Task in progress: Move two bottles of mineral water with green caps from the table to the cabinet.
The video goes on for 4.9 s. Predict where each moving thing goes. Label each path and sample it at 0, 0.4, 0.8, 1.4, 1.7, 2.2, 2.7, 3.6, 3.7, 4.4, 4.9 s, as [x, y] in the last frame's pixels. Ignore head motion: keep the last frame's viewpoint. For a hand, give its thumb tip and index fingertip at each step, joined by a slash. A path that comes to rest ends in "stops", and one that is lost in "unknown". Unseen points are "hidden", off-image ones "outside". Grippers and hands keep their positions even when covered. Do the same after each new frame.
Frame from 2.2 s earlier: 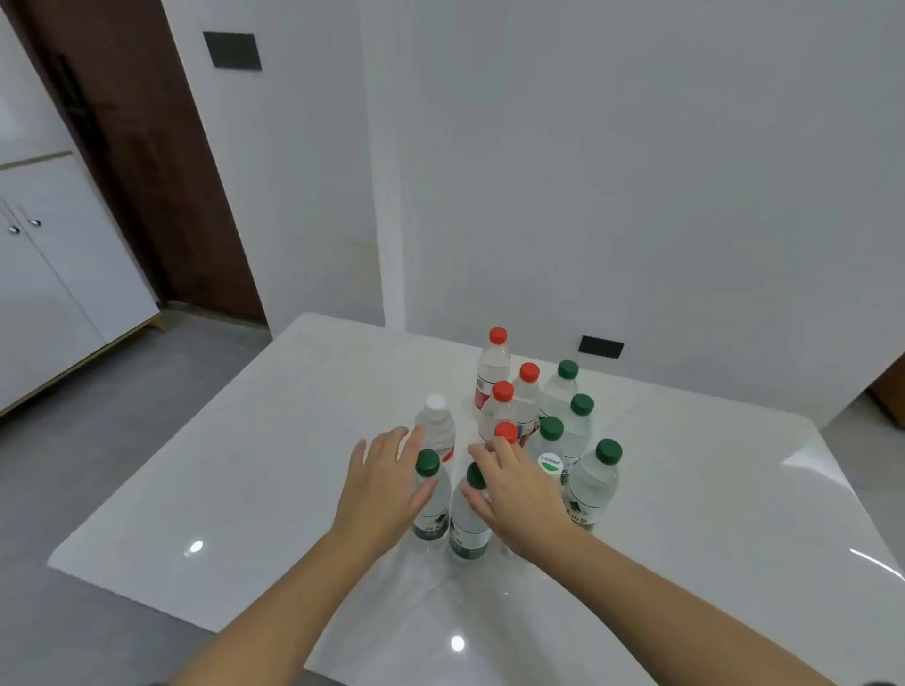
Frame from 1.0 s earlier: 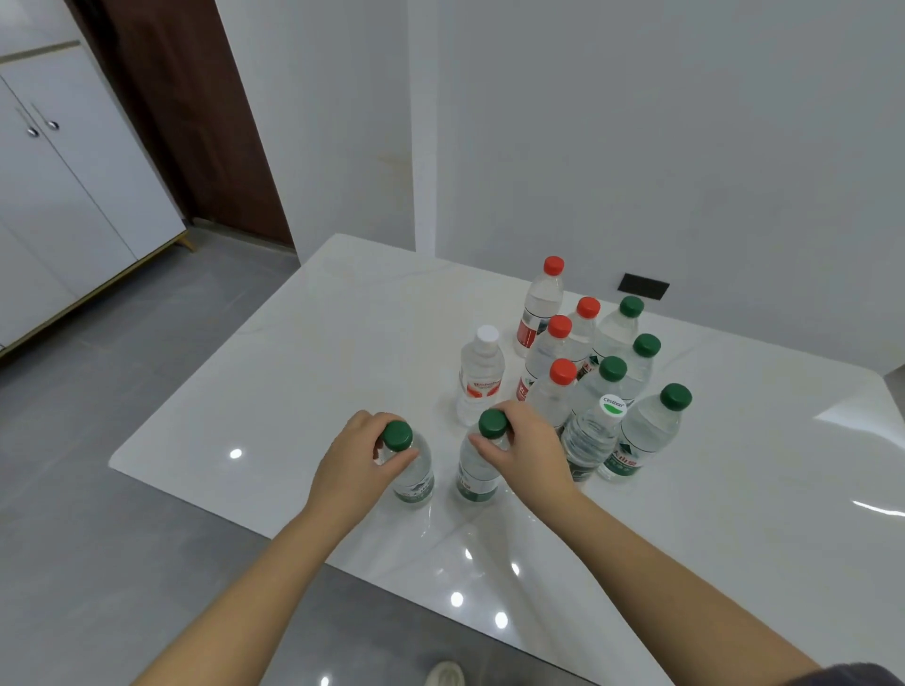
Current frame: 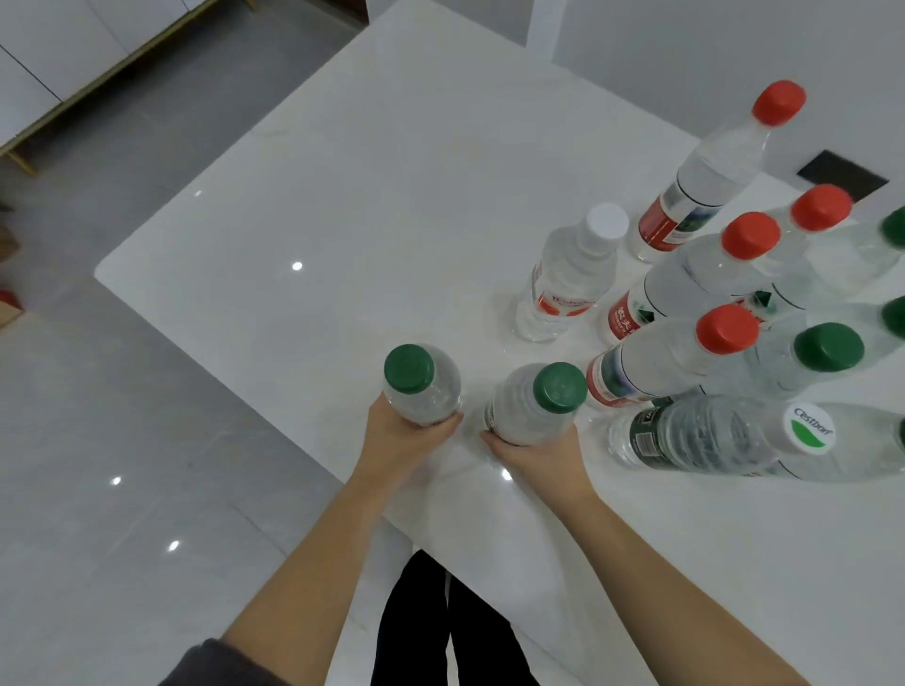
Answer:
green-capped water bottle: [421, 386] [424, 368] [170, 270] hidden hidden hidden hidden outside outside outside outside
green-capped water bottle: [532, 405] [525, 374] [490, 192] hidden hidden hidden hidden hidden outside outside outside
left hand: [459, 417]/[436, 390] [462, 424]/[431, 385] [336, 395]/[219, 349] unknown
right hand: [480, 432]/[508, 407] [483, 428]/[512, 391] [418, 381]/[483, 289] unknown

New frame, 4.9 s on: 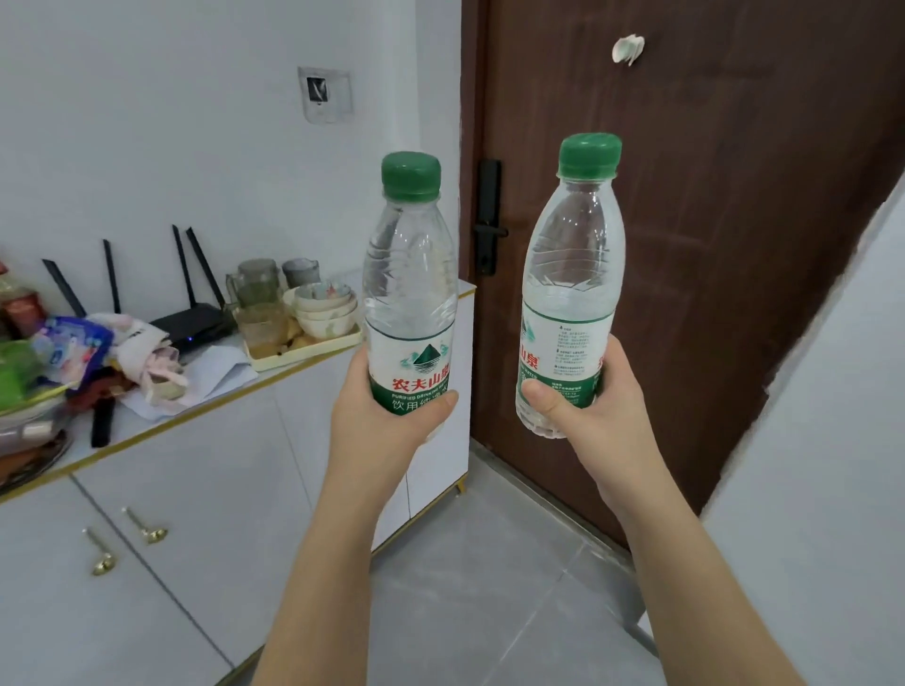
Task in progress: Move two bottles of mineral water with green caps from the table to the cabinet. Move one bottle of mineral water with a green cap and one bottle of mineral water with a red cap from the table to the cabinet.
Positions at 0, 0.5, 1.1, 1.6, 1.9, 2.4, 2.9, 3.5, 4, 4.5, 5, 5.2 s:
green-capped water bottle: [410, 300] [428, 266] [400, 221] [383, 289] [385, 299] [387, 305] [378, 301] [371, 270] [365, 270] [366, 269] [353, 271] [353, 271]
green-capped water bottle: [571, 287] [520, 221] [500, 185] [463, 226] [442, 235] [428, 240] [422, 236] [408, 222] [401, 220] stops
left hand: [456, 396]/[414, 341] [450, 300]/[422, 268] [461, 233]/[437, 217] [439, 267]/[418, 257] [422, 272]/[405, 266] [417, 274]/[401, 268] [413, 275]/[398, 268] [400, 257]/[385, 252] [393, 255]/[381, 254] [392, 255]/[378, 255] [406, 269]/[376, 271] [415, 279]/[382, 286]
right hand: [521, 385]/[557, 330] [489, 290]/[517, 254] [482, 232]/[496, 206] [452, 263]/[462, 242] [432, 267]/[440, 253] [421, 271]/[429, 258] [423, 273]/[430, 254] [409, 257]/[418, 254] [405, 252]/[408, 249] [405, 253]/[407, 249] [415, 270]/[412, 261] [417, 280]/[408, 270]

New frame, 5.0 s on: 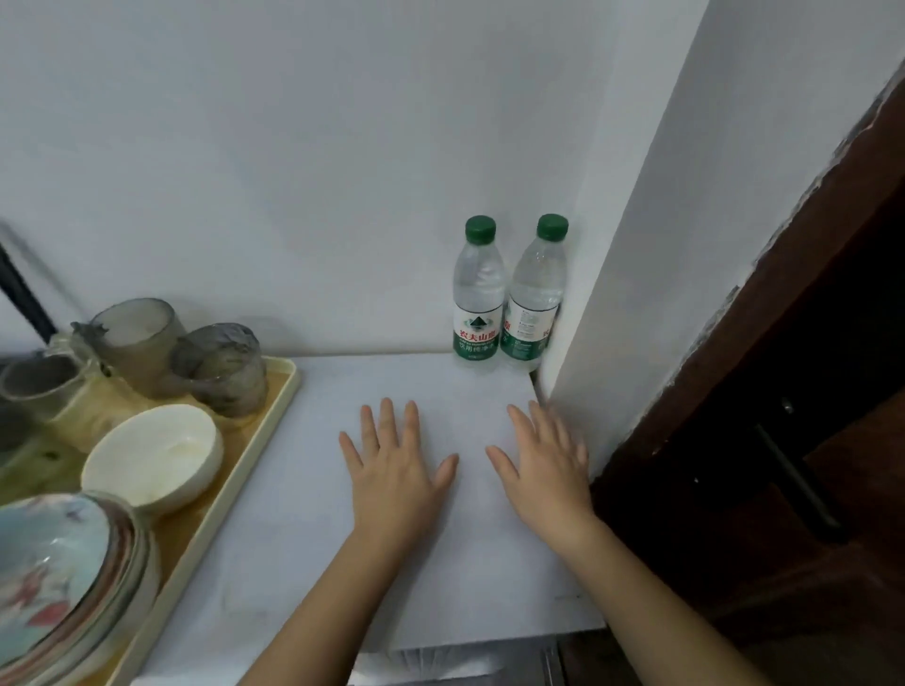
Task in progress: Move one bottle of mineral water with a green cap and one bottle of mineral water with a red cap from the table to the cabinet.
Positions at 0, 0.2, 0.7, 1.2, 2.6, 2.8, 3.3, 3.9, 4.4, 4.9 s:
left hand: [455, 446]/[406, 397] [424, 529]/[360, 473] outside unknown
right hand: [492, 441]/[514, 399] [460, 495]/[473, 436] outside/[253, 684] outside unknown

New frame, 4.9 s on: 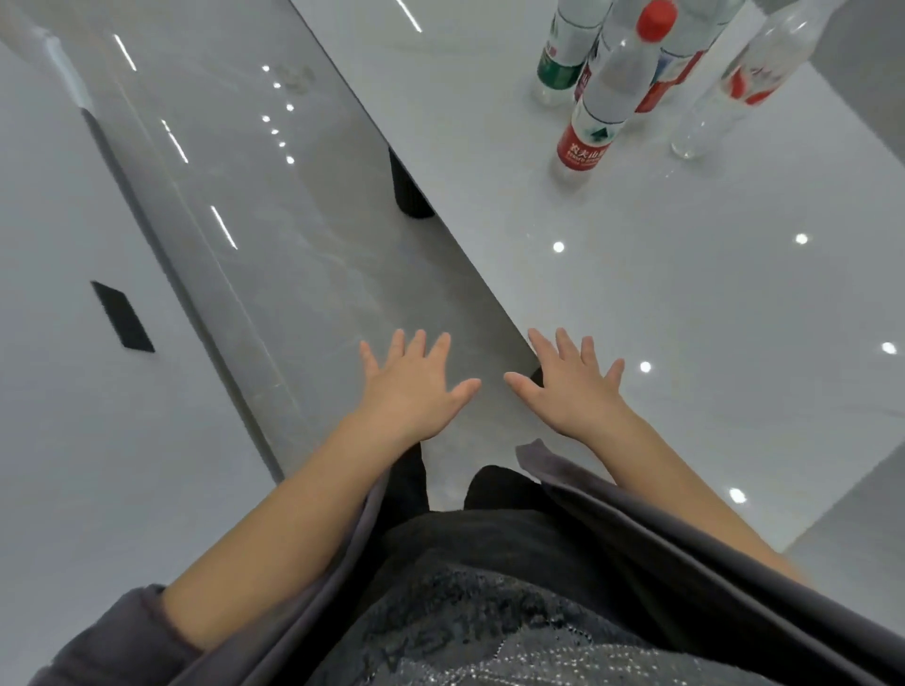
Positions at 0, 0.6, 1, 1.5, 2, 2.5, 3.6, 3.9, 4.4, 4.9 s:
green-capped water bottle: [568, 45] [568, 45] [568, 45] [568, 45] [564, 57] [542, 76] [527, 572] hidden hidden hidden
red-capped water bottle: [607, 102] [607, 102] [607, 102] [604, 129] [574, 145] [555, 171] outside hidden hidden hidden
left hand: [475, 373]/[443, 324] [493, 213]/[485, 179] [513, 127]/[517, 99] [517, 84]/[536, 45] [546, 78]/[567, 56] [516, 98]/[539, 91] [406, 528]/[488, 553] unknown
right hand: [509, 369]/[535, 324] [537, 221]/[573, 208] [548, 170]/[612, 169] [561, 113]/[585, 142] [538, 134]/[555, 148] [521, 149]/[532, 179] [341, 570]/[327, 671] unknown

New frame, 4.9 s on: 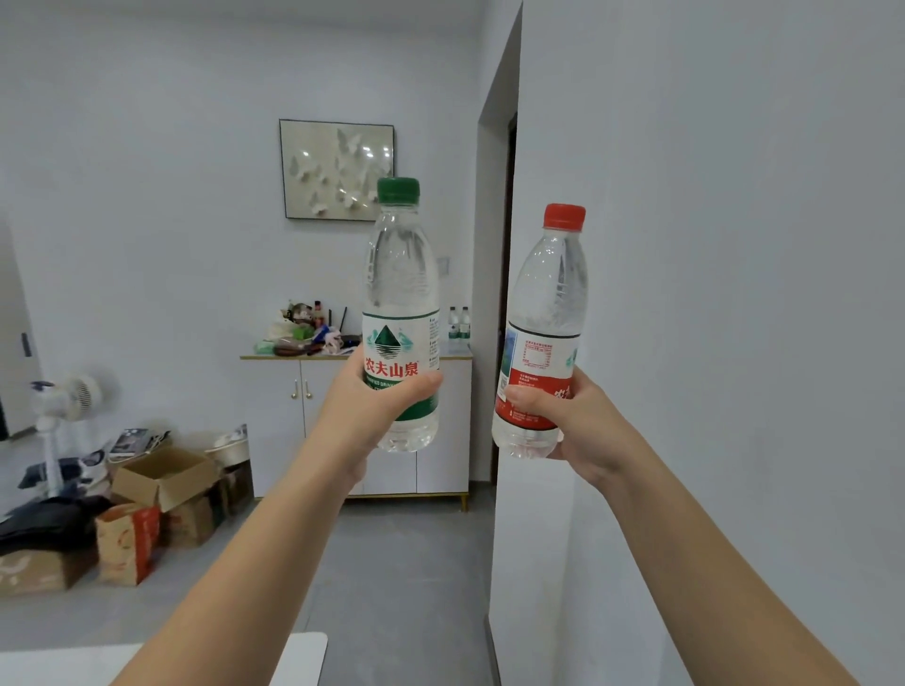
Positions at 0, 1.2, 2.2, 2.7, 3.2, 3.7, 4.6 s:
green-capped water bottle: [400, 317] [419, 283] [412, 291] [415, 304] [426, 301] [429, 307] [430, 331]
red-capped water bottle: [542, 332] [482, 285] [449, 302] [448, 307] [456, 302] [454, 310] [447, 331]
left hand: [441, 373]/[416, 341] [441, 313]/[423, 296] [422, 309]/[415, 301] [424, 319]/[415, 311] [434, 313]/[427, 307] [436, 318]/[430, 313] [435, 341]/[431, 339]
right hand: [505, 393]/[516, 360] [466, 312]/[479, 295] [437, 318]/[446, 307] [436, 321]/[446, 313] [447, 315]/[454, 307] [445, 321]/[452, 315] [440, 341]/[447, 337]

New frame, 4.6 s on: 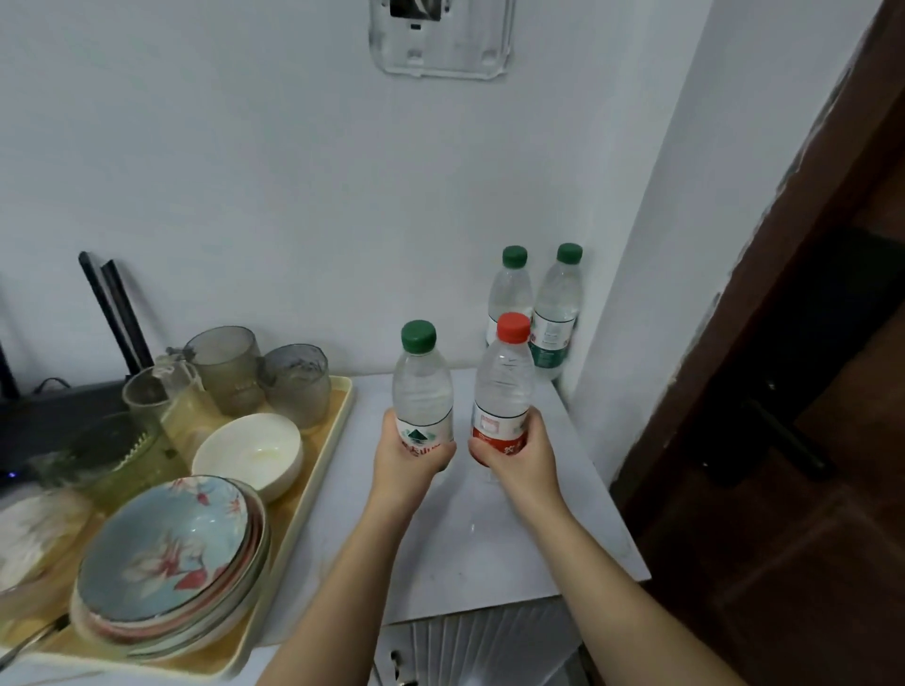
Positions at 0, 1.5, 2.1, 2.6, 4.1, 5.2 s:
green-capped water bottle: [423, 393] [427, 324] [425, 313] [425, 319] hidden hidden
red-capped water bottle: [503, 390] [471, 315] [470, 314] [469, 315] hidden hidden
left hand: [450, 453]/[425, 427] [446, 374]/[416, 357] [446, 360]/[416, 347] [447, 382]/[395, 353] outside unknown
right hand: [470, 446]/[500, 410] [471, 373]/[485, 373] [471, 365]/[485, 368] [492, 381]/[506, 367] outside unknown

